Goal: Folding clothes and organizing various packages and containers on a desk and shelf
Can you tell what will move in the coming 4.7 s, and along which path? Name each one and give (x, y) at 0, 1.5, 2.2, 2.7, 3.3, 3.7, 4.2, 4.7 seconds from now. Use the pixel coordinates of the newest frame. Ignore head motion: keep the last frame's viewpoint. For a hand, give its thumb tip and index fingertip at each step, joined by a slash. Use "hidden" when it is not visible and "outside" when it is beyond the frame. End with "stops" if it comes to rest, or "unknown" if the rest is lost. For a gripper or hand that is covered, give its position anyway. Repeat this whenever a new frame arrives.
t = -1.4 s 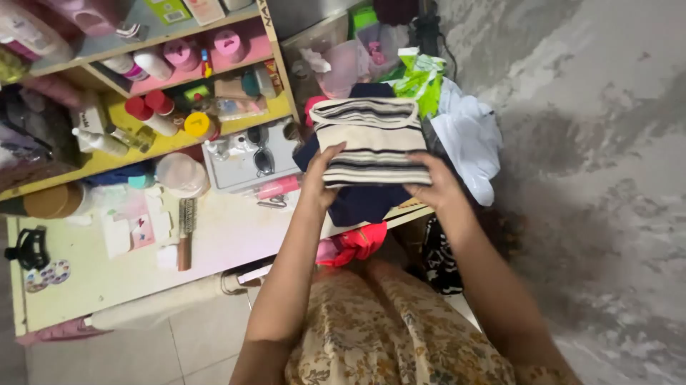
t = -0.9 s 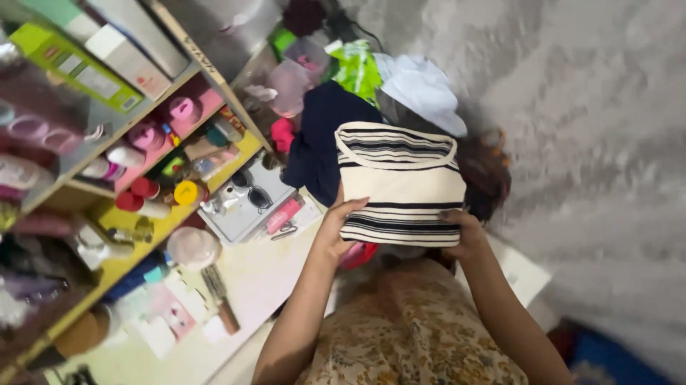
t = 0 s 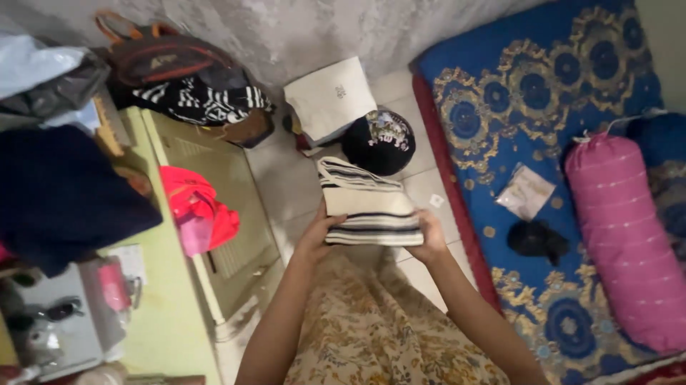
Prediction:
cream and black striped top: (369, 205) (365, 100) (333, 100) stops
navy blue garment: (66, 198) (66, 198) (66, 198) (66, 198) (66, 198) (66, 198) (66, 198) (85, 180)
left hand: (348, 213)/(328, 190) (359, 111)/(358, 117) (341, 125)/(335, 145) (364, 133)/(349, 148) (329, 239)/(324, 240) (289, 300)/(288, 292) (168, 315)/(177, 301) (126, 311)/(132, 305)
right hand: (410, 215)/(401, 216) (366, 80)/(366, 83) (358, 86)/(360, 89) (371, 82)/(370, 66) (366, 150)/(356, 149) (268, 188)/(257, 184) (59, 183)/(30, 180) outside

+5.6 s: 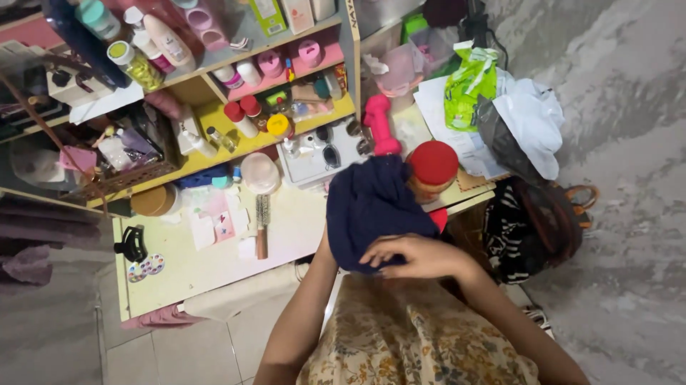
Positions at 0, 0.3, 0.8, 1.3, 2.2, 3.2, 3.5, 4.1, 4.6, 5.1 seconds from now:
navy blue garment: (375, 212) (380, 228) (399, 202) (416, 221) (448, 264) (372, 337) (346, 338) (353, 359) (353, 345) (338, 355)
left hand: (337, 206)/(363, 199) (337, 243)/(359, 231) (310, 304)/(333, 287) (285, 330)/(312, 321) (361, 302)/(367, 288) (303, 374)/(323, 349) outside/(334, 349) outside/(310, 361) (192, 378)/outside outside
right hand: (381, 274)/(365, 262) (443, 219)/(439, 182) (492, 202)/(507, 156) (507, 198)/(485, 153) (541, 284)/(592, 264) (390, 340)/(427, 307) (368, 370)/(368, 355) (386, 328)/(344, 328) (430, 324)/(441, 308) (448, 316)/(442, 305)

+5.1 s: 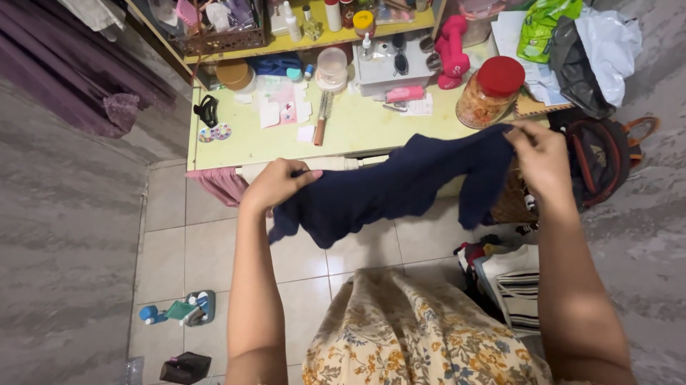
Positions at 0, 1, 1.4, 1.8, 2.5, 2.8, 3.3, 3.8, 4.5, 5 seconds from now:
navy blue garment: (391, 184) (408, 194) (410, 185) (409, 180) (411, 181) (420, 194) (432, 286) (405, 249) (407, 174) (363, 150)
left hand: (321, 172)/(296, 187) (303, 147)/(293, 152) (336, 160)/(323, 153) (327, 151)/(331, 150) (337, 128)/(349, 135) (343, 152)/(356, 154) (356, 236)/(412, 214) (334, 222)/(382, 234) (347, 143)/(345, 141) (328, 153)/(339, 158)
right hand: (510, 132)/(505, 128) (488, 178)/(493, 161) (533, 161)/(530, 147) (527, 124)/(516, 107) (509, 153)/(500, 156) (520, 150)/(515, 168) (528, 266)/(506, 278) (458, 206)/(433, 232) (452, 151)/(426, 158) (418, 172)/(388, 167)

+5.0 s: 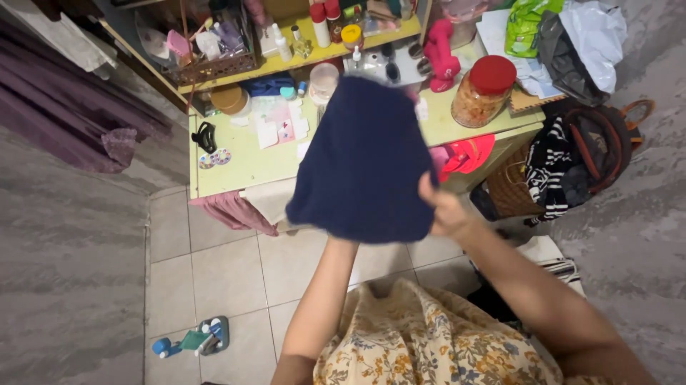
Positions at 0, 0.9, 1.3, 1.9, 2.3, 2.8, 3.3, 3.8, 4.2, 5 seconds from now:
navy blue garment: (364, 163) (429, 186) (446, 213) (514, 267) (593, 308) (562, 329) (564, 283) (564, 285) (570, 287) (570, 287)
left hand: (330, 169)/(340, 172) (372, 187)/(356, 171) (398, 187)/(411, 204) (484, 237)/(479, 237) (566, 290)/(567, 299) (535, 318)/(521, 315) (544, 305)/(531, 297) (521, 310)/(515, 306) (515, 299)/(506, 280) (397, 212)/(385, 198)
right hand: (421, 179)/(391, 177) (478, 183)/(473, 176) (473, 215)/(477, 204) (556, 264)/(555, 269) outside/(683, 359) (566, 375)/(571, 353) (573, 306)/(563, 309) (579, 322)/(585, 333) (558, 345)/(553, 341) (498, 221)/(493, 215)

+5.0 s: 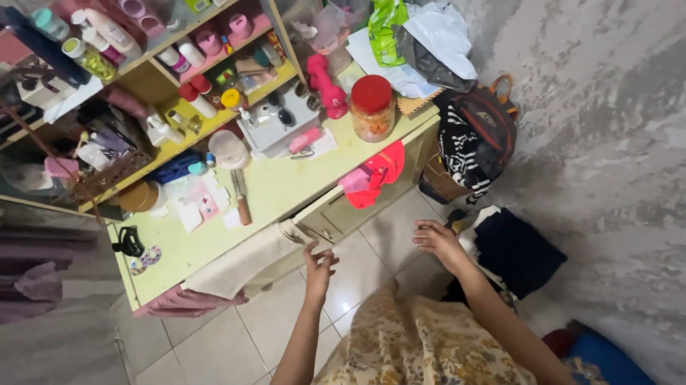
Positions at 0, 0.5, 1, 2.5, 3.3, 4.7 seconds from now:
white and grey plastic mailer bag: (437, 45) (437, 45) (430, 45) (431, 76) (419, 76) (356, 80)
bright green printed pouch: (386, 30) (386, 30) (386, 30) (396, 37) (386, 28) (315, 38)
green plastic bag with brown envelope and papers: (399, 77) (399, 77) (399, 77) (399, 77) (466, 57) (424, 18)
left hand: (330, 254)/(316, 243) (324, 181)/(315, 175) (354, 112)/(350, 104) (392, 43)/(390, 31) (387, 31)/(381, 24) (318, 37)/(314, 39)
right hand: (421, 228)/(418, 221) (457, 126)/(455, 123) (440, 51)/(452, 13) (458, 62)/(479, 69) (452, 62)/(454, 66) (461, 57)/(449, 45)

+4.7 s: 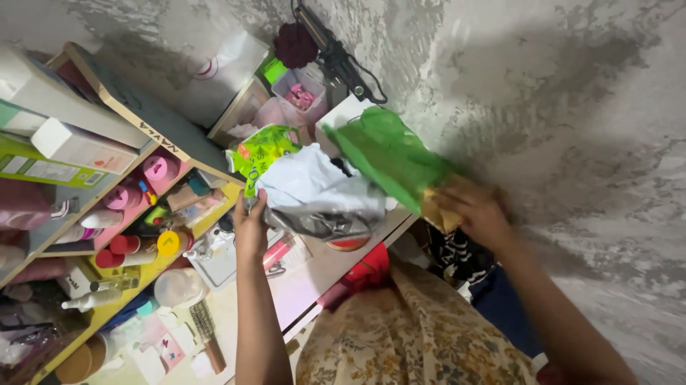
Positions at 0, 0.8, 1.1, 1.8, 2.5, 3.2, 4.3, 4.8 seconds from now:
white and grey plastic mailer bag: (319, 195) (290, 217) (289, 219) (298, 216) (250, 274) (231, 316) (241, 295) (223, 283)
bright green printed pouch: (260, 153) (216, 189) (217, 191) (231, 192) (157, 261) (164, 366) (185, 352) (197, 367)
green plastic bag with brown envelope and papers: (399, 166) (395, 174) (381, 166) (374, 159) stops
left hand: (263, 189)/(258, 185) (220, 235)/(214, 229) (222, 235)/(217, 228) (237, 231)/(227, 221) (175, 306)/(168, 297) (202, 358)/(191, 369) (213, 305)/(209, 299) (197, 361)/(168, 379)
right hand: (450, 209)/(434, 198) (431, 243)/(407, 217) (417, 229)/(396, 204) (417, 202)/(388, 188) (397, 218)/(388, 198) (364, 251)/(350, 245) (324, 281)/(307, 278) (301, 302)/(288, 276)

